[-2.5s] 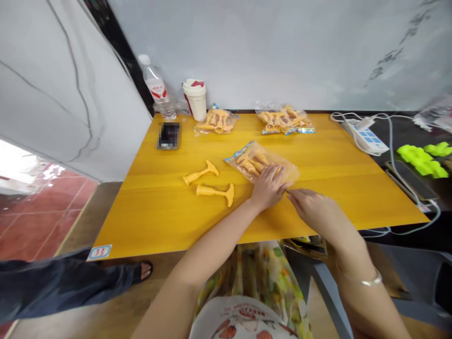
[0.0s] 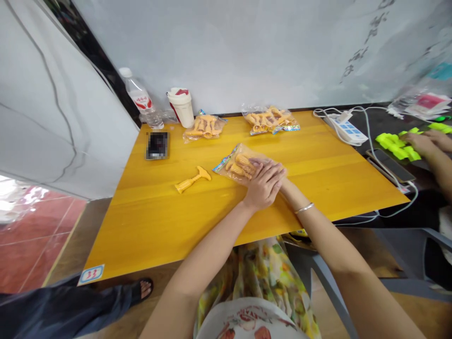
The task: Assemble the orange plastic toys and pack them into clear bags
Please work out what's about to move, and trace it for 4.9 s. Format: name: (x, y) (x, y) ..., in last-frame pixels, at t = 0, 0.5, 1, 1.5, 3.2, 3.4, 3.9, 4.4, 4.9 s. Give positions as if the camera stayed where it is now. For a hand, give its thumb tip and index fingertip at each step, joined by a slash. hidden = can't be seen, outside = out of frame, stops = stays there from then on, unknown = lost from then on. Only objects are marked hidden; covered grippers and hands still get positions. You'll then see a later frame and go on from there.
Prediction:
clear bag of orange toys: (244, 167) (246, 157) (246, 153) (253, 159) (240, 159) (237, 157) (235, 163) (229, 172) (234, 173)
orange T-shaped corkscrew toy: (194, 179) (194, 179) (194, 179) (206, 178) hidden hidden hidden hidden hidden
left hand: (280, 182)/(286, 170) (276, 179)/(282, 168) (260, 178)/(262, 163) (204, 184)/(207, 179) (264, 176)/(269, 175) (264, 176)/(268, 178) (268, 179)/(273, 182) (251, 167)/(249, 158) (257, 171)/(250, 152)

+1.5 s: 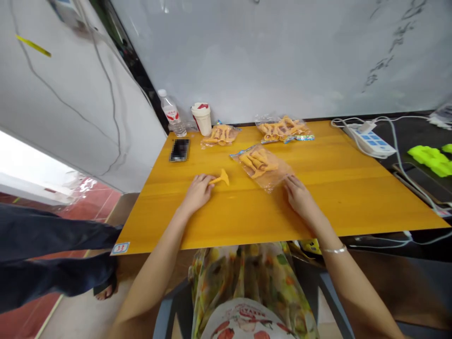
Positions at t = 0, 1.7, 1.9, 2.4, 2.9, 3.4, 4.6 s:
clear bag of orange toys: (261, 166) (248, 165) (246, 163) (243, 169) (238, 177) (243, 178) (252, 161)
left hand: (214, 185)/(218, 181) (269, 181)/(274, 181) (268, 182)/(272, 184) (273, 185)/(278, 188) (258, 173)/(257, 164) (264, 177)/(258, 159) (242, 170)/(241, 176)
right hand: (285, 184)/(280, 176) (261, 185)/(258, 186) (256, 178)/(251, 177) (260, 177)/(260, 177) (260, 177)/(259, 179) (267, 161)/(263, 167) (263, 188)/(261, 179)

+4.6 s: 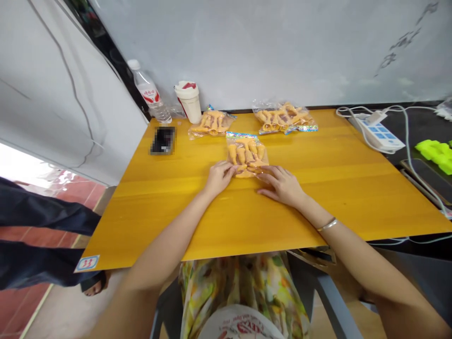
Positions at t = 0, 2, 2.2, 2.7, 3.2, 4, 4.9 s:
clear bag of orange toys: (247, 155) (236, 122) stops
clear plastic bag with blue header: (275, 118) (275, 118) (278, 120) (236, 170) (225, 168) (222, 169) (226, 171)
right hand: (259, 188)/(258, 177) (274, 148)/(270, 153) (288, 143)/(285, 147) (286, 144)/(286, 146) (253, 156)/(255, 163) (237, 168)/(236, 158) (235, 172)/(237, 165)

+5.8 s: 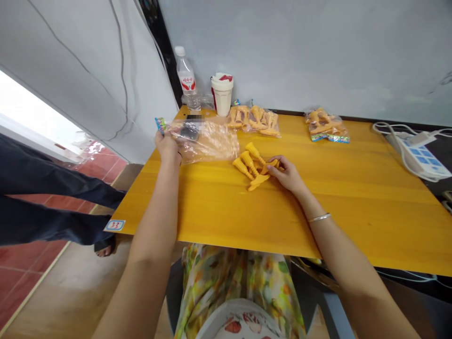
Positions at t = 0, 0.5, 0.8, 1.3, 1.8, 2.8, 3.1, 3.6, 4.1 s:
clear plastic bag with blue header: (201, 139) (207, 129) stops
orange T-shaped corkscrew toy: (267, 164) (267, 161) (269, 160) (274, 163) (271, 170) (286, 184) hidden hidden hidden
orange T-shaped corkscrew toy: (251, 165) (251, 165) (251, 165) (251, 165) (251, 165) (251, 165) (251, 165) (253, 164) (267, 168)
orange plastic cap: hidden hidden hidden (261, 158) (252, 169) (225, 180) stops
left hand: (165, 130)/(168, 125) (192, 133)/(177, 126) (230, 142)/(218, 117) (259, 169)/(264, 151) (261, 175)/(262, 167) (229, 188)/(232, 181) (234, 181)/(232, 174) (223, 153)/(220, 142) (250, 170)/(257, 161)
right hand: (267, 166)/(270, 163) (272, 163)/(274, 158) (277, 160)/(278, 160) (286, 157)/(283, 158) (287, 167)/(278, 172) (294, 195)/(293, 197) (276, 188)/(273, 184) (263, 173)/(260, 169) (271, 164)/(269, 169)

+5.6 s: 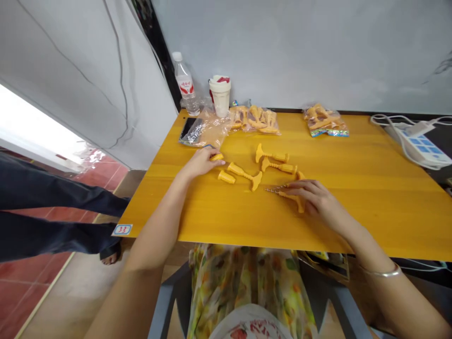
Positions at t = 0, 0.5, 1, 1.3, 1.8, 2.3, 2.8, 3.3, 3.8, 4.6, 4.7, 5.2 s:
orange T-shaped corkscrew toy: (246, 175) (245, 168) (246, 165) (247, 161) (277, 160) (294, 173) (295, 174) (298, 174) stops
orange T-shaped corkscrew toy: (269, 154) (269, 154) (269, 154) (269, 154) (269, 154) (269, 154) (269, 154) (269, 154) (271, 155) (244, 148) (246, 150) (250, 172)
orange plastic cap: (218, 157) (220, 163) (220, 165) (221, 166) stops
orange plastic cap: (234, 169) (234, 169) (236, 161) (229, 160) (216, 159) (218, 154) (218, 158) (218, 162) stops
orange plastic cap: (282, 157) (282, 157) (282, 157) (282, 157) (282, 157) (282, 157) (282, 157) (282, 157) (285, 156) (260, 164) (257, 165) (234, 173)
left hand: (226, 162)/(220, 161) (227, 169)/(224, 167) (241, 168)/(239, 150) (239, 164)/(239, 158) (230, 162)/(231, 163) (223, 156)/(225, 149) (224, 160)/(225, 155) (220, 153)/(223, 153) (217, 144)/(219, 150) (244, 161)/(248, 149) (243, 162)/(247, 150) (247, 182)/(239, 176)
right hand: (304, 197)/(285, 194) (253, 171)/(254, 169) (253, 169)/(252, 166) (248, 164)/(251, 150) (295, 166)/(287, 177) (300, 172)/(297, 173) (301, 172)/(303, 175) (302, 170)/(304, 169) (290, 156)/(289, 152) (249, 162)/(248, 152) (260, 152)/(253, 149) (259, 177)/(258, 180)

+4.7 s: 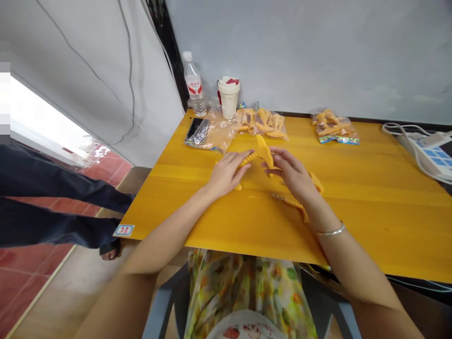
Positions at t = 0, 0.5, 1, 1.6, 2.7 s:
orange T-shaped corkscrew toy: (255, 155) (259, 178) (254, 221) (309, 158) hidden
orange T-shaped corkscrew toy: (288, 173) (288, 173) (288, 173) (288, 173) (292, 158)
orange plastic cap: (266, 172) (242, 179) (225, 207) (217, 152) (233, 151)
left hand: (251, 168)/(255, 155) (254, 189)/(246, 182) (230, 218)/(220, 220) (219, 154)/(221, 151) (229, 149)/(234, 148)
right hand: (270, 158)/(261, 154) (268, 184)/(267, 188) (273, 240)/(272, 245) (310, 162)/(307, 158) (280, 161)/(279, 159)

